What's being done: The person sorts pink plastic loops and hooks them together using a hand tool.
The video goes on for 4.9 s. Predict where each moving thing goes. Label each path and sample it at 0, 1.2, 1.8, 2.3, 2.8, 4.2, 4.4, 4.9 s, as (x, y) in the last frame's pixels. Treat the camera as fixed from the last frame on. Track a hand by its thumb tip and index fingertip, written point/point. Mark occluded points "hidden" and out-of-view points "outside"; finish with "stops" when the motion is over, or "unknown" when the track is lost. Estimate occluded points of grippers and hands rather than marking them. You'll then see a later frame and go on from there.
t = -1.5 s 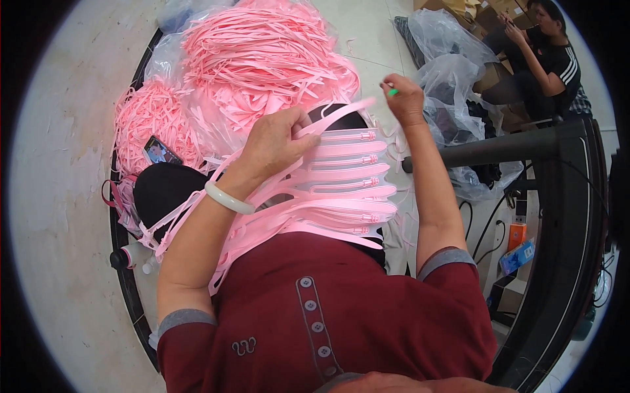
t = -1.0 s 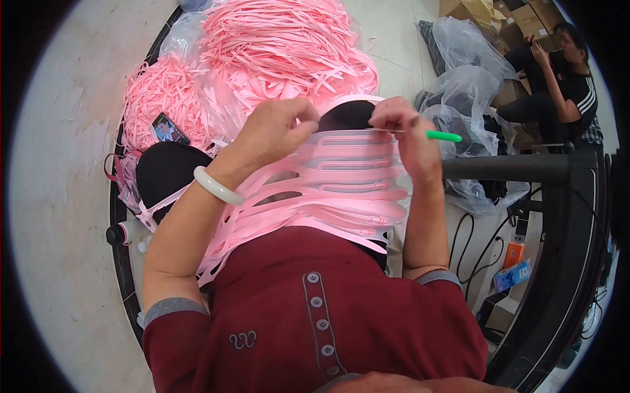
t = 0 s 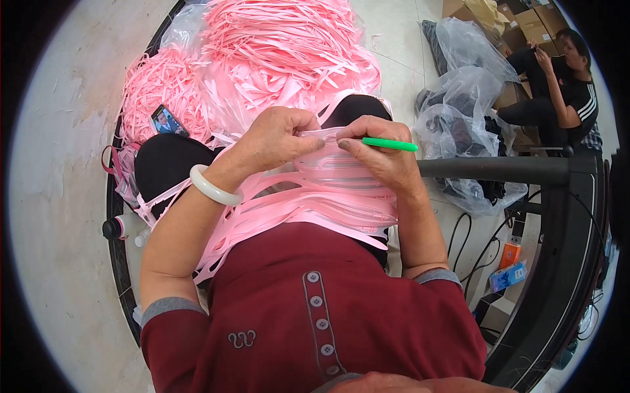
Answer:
green-handled hook tool: (386, 143) (474, 121) (380, 203) (419, 170) (395, 128) (416, 126) (415, 127) (404, 111)
sheet of joined pink loop straps: (313, 187) (326, 181) (317, 183) (330, 182) (330, 179) (321, 172) stops
left hand: (317, 143)/(308, 146) (352, 135)/(347, 143) (307, 94)/(303, 102) (356, 135)/(354, 124) (349, 136)/(357, 120) (326, 113)/(323, 107) (320, 115)/(320, 115) (338, 79)/(336, 86)
right hand: (343, 143)/(343, 137) (436, 111)/(426, 106) (363, 169)/(373, 170) (382, 143)/(383, 134) (380, 115)/(380, 99) (384, 115)/(386, 112) (386, 115)/(388, 112) (375, 105)/(378, 99)

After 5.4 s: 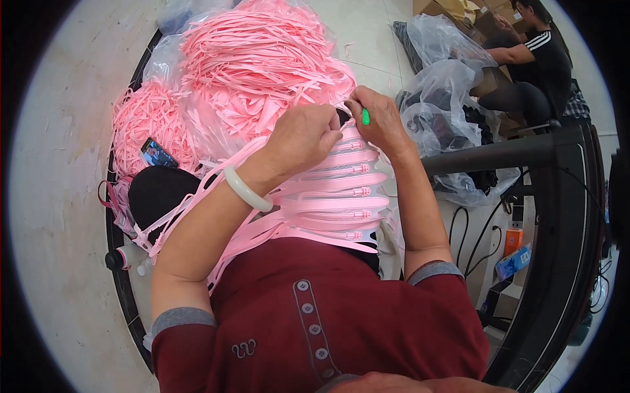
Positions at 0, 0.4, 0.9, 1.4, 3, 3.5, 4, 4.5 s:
green-handled hook tool: (365, 117) (372, 106) (418, 128) (359, 152) (435, 113) (456, 119) (342, 156) (342, 162)
sheet of joined pink loop straps: (307, 189) (307, 191) (299, 195) (291, 202) (299, 197) (297, 198) (286, 204) (287, 203)
left hand: (334, 134)/(329, 130) (317, 139)/(311, 133) (279, 159)/(280, 152) (287, 163)/(283, 163) (283, 155)/(275, 159) (285, 147)/(289, 156) stops
right hand: (349, 102)/(358, 100) (353, 101)/(359, 103) (369, 100)/(367, 118) (312, 162)/(313, 150) (420, 111)/(421, 110) (427, 103)/(428, 101) (295, 169)/(300, 163) (294, 171)/(299, 165)

